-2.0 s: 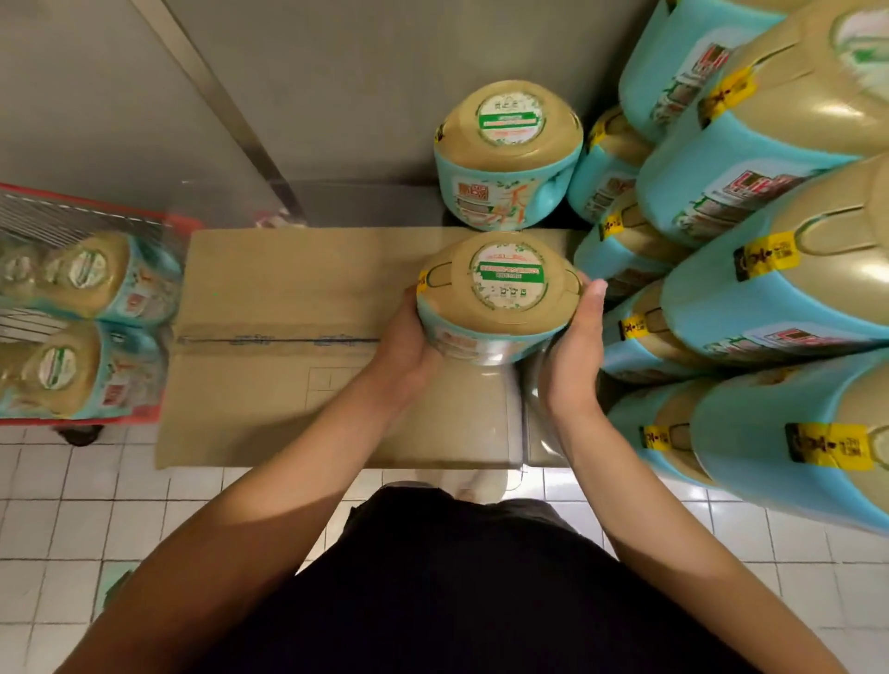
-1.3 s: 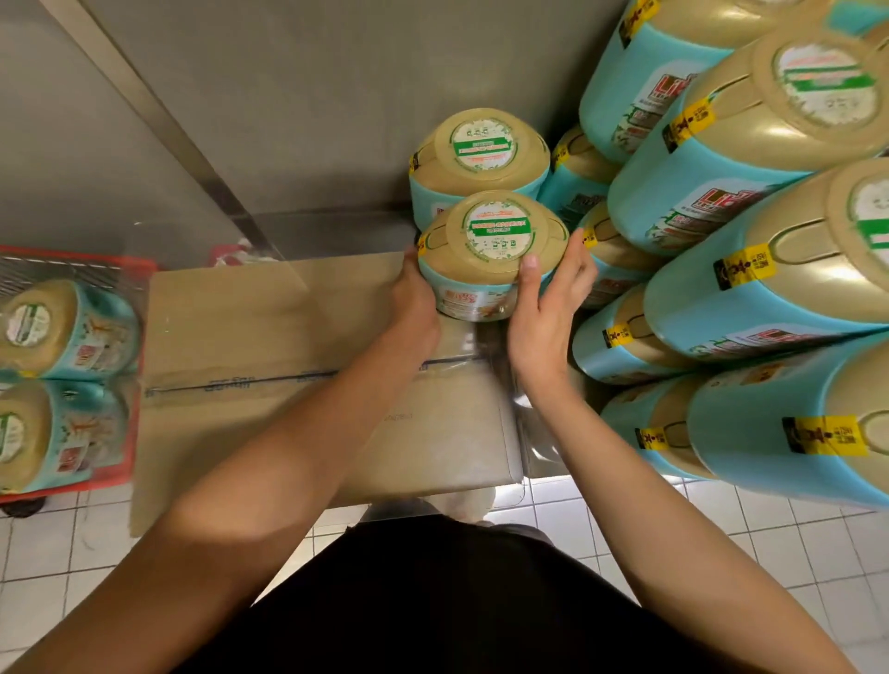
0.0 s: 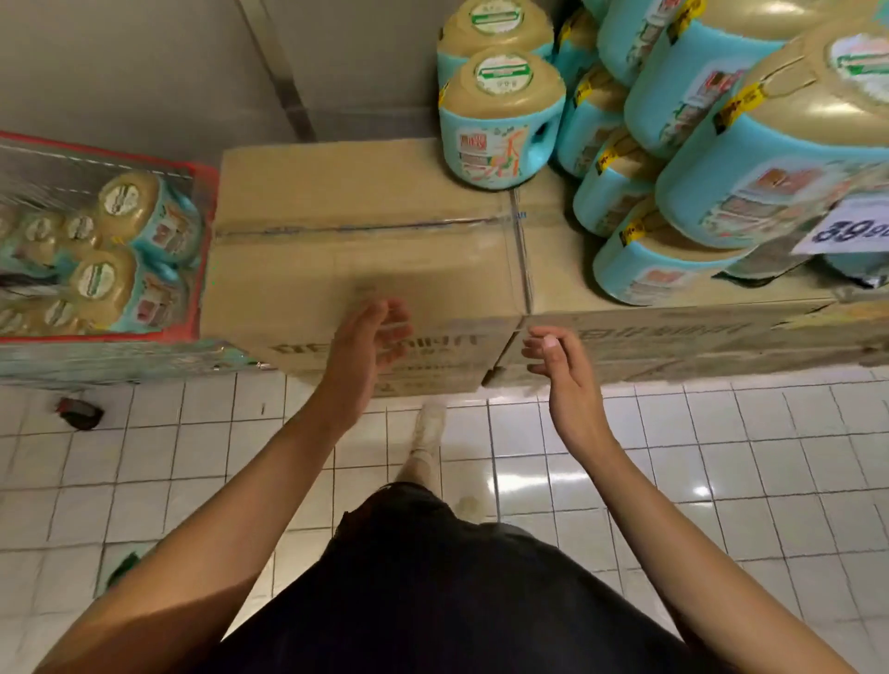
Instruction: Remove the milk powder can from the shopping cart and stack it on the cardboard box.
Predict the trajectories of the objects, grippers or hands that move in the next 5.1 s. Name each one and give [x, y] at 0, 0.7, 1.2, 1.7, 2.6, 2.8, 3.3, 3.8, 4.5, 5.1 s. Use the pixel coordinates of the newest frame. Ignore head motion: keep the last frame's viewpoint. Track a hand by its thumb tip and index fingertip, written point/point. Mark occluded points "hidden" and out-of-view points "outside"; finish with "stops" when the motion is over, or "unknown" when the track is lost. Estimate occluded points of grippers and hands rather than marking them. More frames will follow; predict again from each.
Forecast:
teal can with gold lid: [122, 289] [122, 289] [122, 289] [122, 289] [128, 280] [144, 289] [152, 279] [59, 234] [72, 262] [157, 366]
left hand: [384, 304]/[406, 308] [21, 587]/[52, 564] outside [3, 332]/[30, 330] [86, 287]/[95, 289] [107, 294]/[125, 299] [121, 273]/[152, 292] outside/[55, 229] [21, 263]/[77, 273] [111, 334]/[159, 348]
right hand: [547, 337]/[527, 334] [192, 422]/[184, 445] [111, 369]/[105, 392] [77, 256]/[67, 272] [138, 237]/[145, 238] [148, 241]/[152, 249] [155, 225]/[153, 238] [88, 177]/[93, 203] [90, 202]/[81, 232] [199, 340]/[177, 369]

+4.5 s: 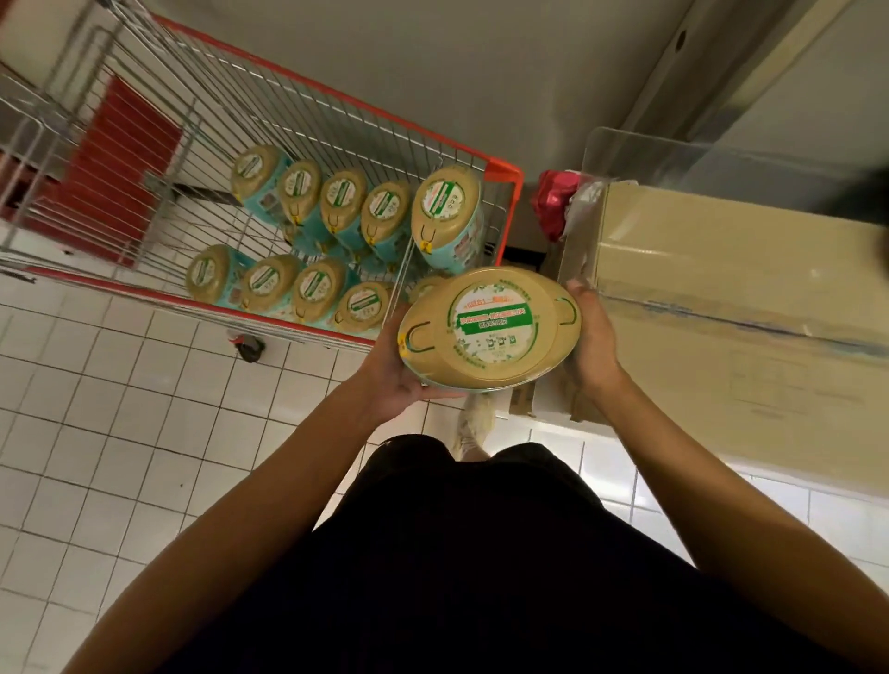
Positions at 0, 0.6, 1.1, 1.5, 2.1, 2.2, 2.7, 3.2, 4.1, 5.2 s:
teal can with gold lid: [489, 328] [622, 505] outside outside outside outside outside outside stops
left hand: [420, 307]/[455, 320] [552, 445]/[576, 460] [844, 528]/[868, 553] outside outside outside outside outside [453, 673]/[477, 641] [313, 337]/[330, 329]
right hand: [562, 281]/[549, 319] [751, 542]/[722, 572] outside outside outside outside outside outside [613, 536]/[599, 559] [411, 245]/[399, 268]

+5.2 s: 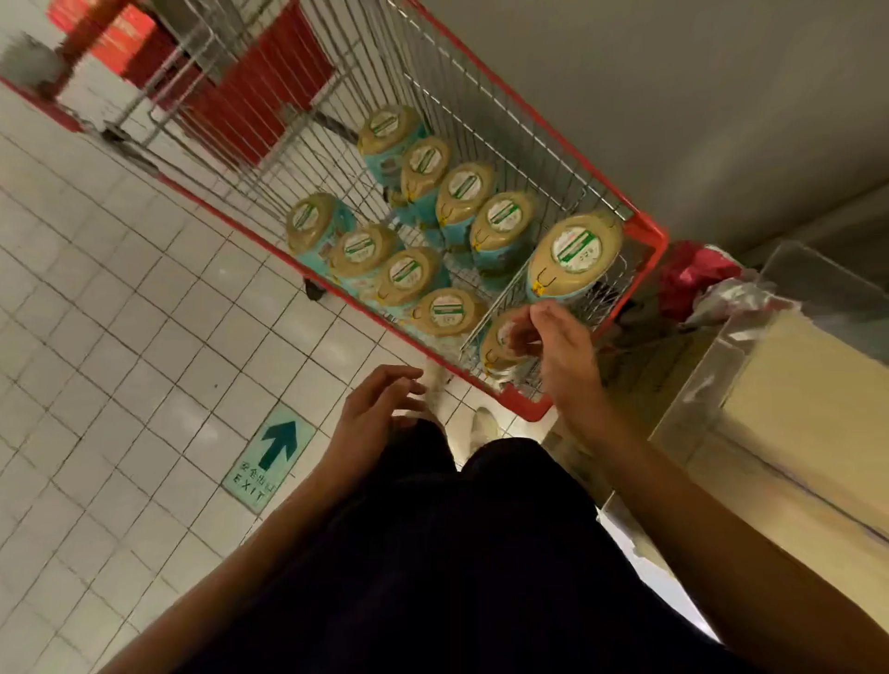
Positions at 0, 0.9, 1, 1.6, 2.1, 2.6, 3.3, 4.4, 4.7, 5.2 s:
teal can with gold lid: [574, 258] [573, 258] [574, 256] [591, 241] [597, 314] [584, 492] outside outside outside outside
left hand: [407, 379]/[425, 375] [523, 303]/[535, 312] [527, 293]/[541, 305] [538, 257]/[555, 274] [534, 281]/[586, 275] [585, 392]/[589, 425] outside outside outside outside
right hand: [537, 312]/[514, 328] [613, 196]/[596, 210] [615, 197]/[597, 215] [695, 176]/[640, 200] [726, 315]/[680, 345] [646, 580]/[626, 573] outside outside outside outside

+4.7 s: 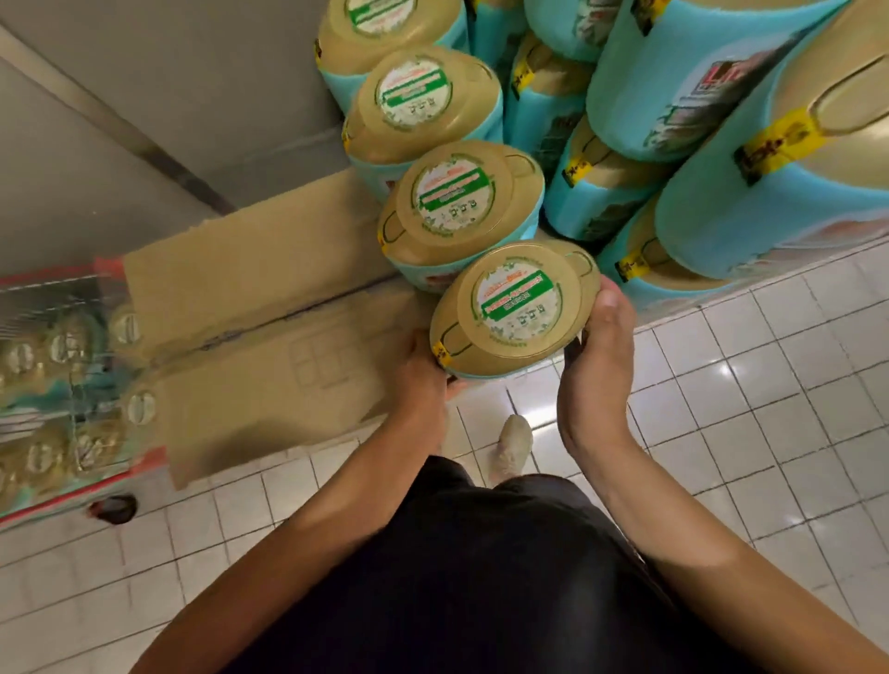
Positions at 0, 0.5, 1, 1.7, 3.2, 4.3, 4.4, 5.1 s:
teal can with gold lid: [514, 308] [529, 297] stops
left hand: [438, 348]/[447, 337] [397, 349]/[425, 337] outside outside outside outside outside outside
right hand: [604, 292]/[587, 276] [547, 401]/[539, 403] [267, 543]/[251, 568] [3, 638]/[4, 662] outside outside outside outside

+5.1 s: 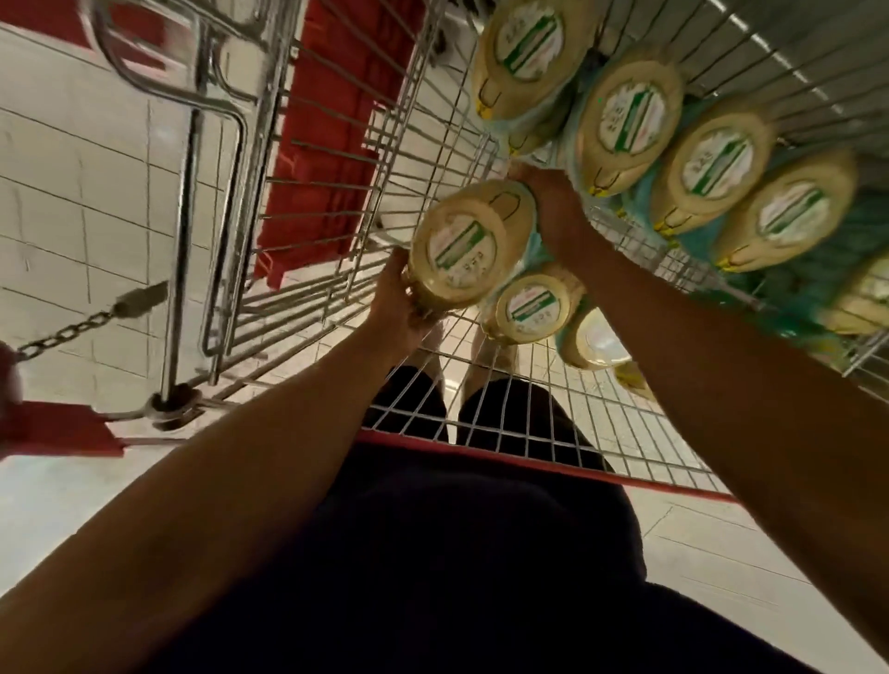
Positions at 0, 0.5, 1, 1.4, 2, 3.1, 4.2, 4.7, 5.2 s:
teal can with gold lid: [471, 245] [552, 238] [865, 532] outside outside outside outside outside outside
left hand: [404, 249]/[439, 265] [450, 256]/[522, 257] [606, 427]/[701, 387] outside outside outside outside outside outside
right hand: [514, 179]/[512, 204] [704, 175]/[662, 205] outside outside outside outside outside outside unknown

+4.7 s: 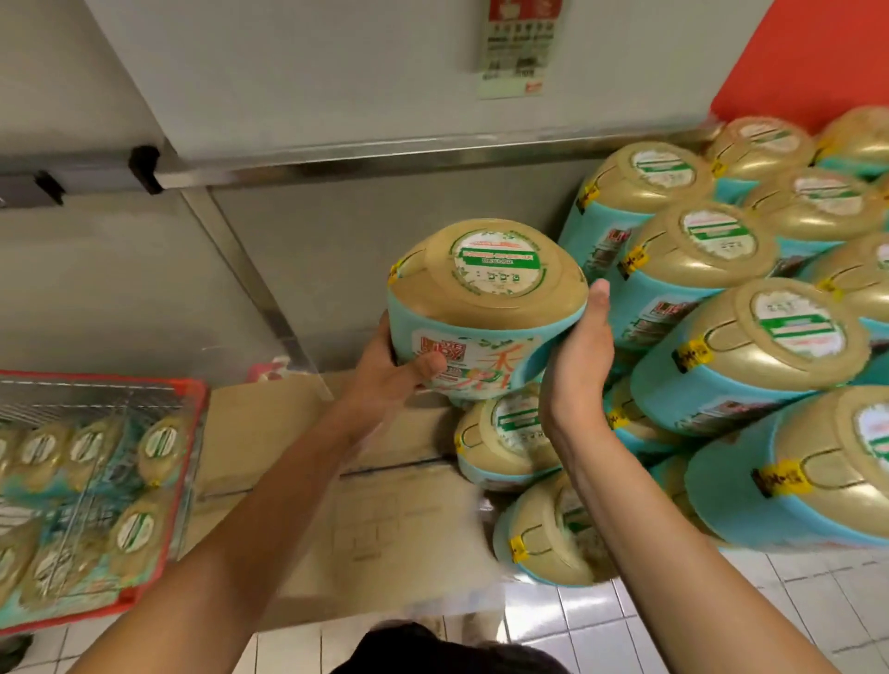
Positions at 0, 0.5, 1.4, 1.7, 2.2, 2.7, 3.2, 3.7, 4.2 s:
teal can with gold lid: [486, 306] [487, 240] [492, 232] [484, 226] [484, 226] [484, 226] [484, 226] hidden hidden
left hand: [457, 360]/[429, 318] [478, 287]/[436, 248] [491, 287]/[448, 248] [473, 310]/[432, 277] [419, 417]/[416, 400] outside outside outside outside
right hand: [597, 283]/[554, 278] [573, 217]/[533, 212] [555, 257]/[561, 244] [559, 289]/[555, 278] [589, 389]/[565, 378] outside outside outside outside

